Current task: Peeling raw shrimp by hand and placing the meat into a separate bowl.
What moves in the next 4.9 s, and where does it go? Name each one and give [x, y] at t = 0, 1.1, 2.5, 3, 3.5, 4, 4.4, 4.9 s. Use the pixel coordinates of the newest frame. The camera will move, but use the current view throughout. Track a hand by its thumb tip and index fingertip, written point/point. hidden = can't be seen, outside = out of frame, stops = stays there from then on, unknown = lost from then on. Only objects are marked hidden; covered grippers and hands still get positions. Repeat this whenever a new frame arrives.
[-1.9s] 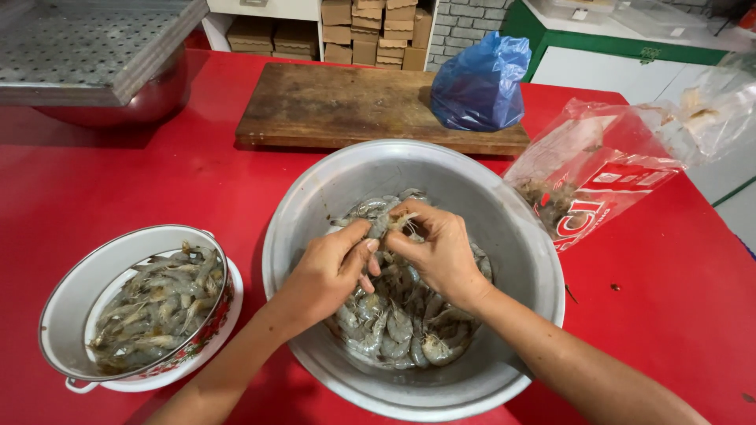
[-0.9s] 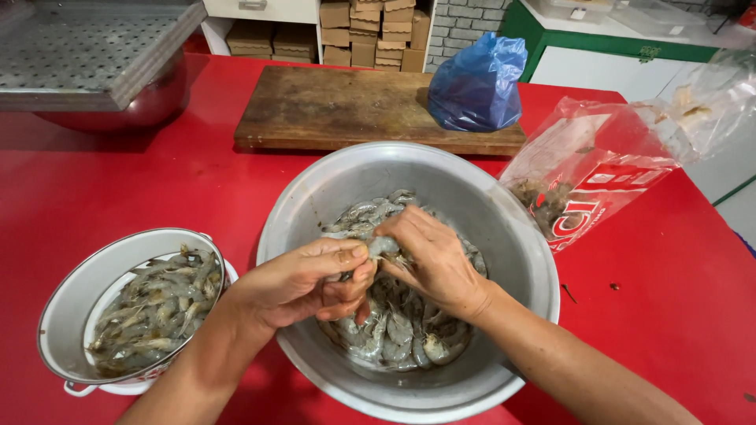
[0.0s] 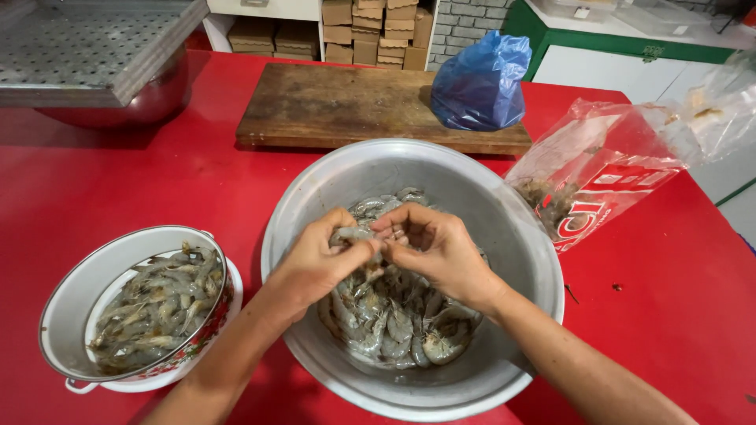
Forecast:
raw grey shrimp: [358, 236] [369, 251] [368, 253] [384, 276] [406, 281] [338, 218] [121, 251] hidden
left hand: [376, 251]/[370, 244] [377, 263]/[375, 228] [374, 257]/[364, 277] [378, 267]/[391, 271] [376, 264]/[411, 251] [315, 218]/[333, 242] [99, 245]/[115, 268] [201, 270]/[208, 254]
right hand: [380, 250]/[376, 230] [391, 236]/[383, 237] [377, 267]/[381, 260] [388, 258]/[385, 261] [381, 286]/[388, 285] [417, 209]/[410, 213] [671, 98]/[653, 105] [471, 193]/[454, 188]

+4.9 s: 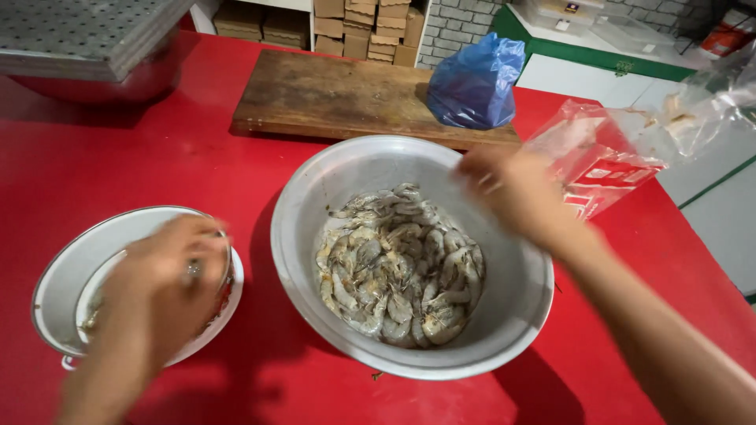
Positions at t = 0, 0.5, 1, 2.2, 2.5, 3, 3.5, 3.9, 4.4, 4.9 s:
raw grey shrimp: hidden hidden [365, 246] [353, 240] [349, 243] [364, 239] [358, 238] [351, 235] stops
large metal basin: [412, 257] [412, 257] [377, 282] [386, 276] stops
left hand: [217, 245]/[224, 230] [354, 267]/[358, 276] [352, 260]/[346, 238] [340, 259]/[336, 256] [350, 259]/[349, 254] [355, 257]/[361, 242] [350, 252]/[358, 240] [349, 247]/[352, 241] [350, 249]/[343, 248] [351, 247]/[351, 243]
right hand: [475, 183]/[459, 177] [417, 246]/[413, 243] [375, 235]/[372, 217] [371, 233]/[364, 242] [365, 242]/[359, 234] [370, 248]/[370, 238] [371, 245]/[366, 234] [376, 247]/[368, 239] [364, 241]/[364, 233] [371, 240]/[370, 234]

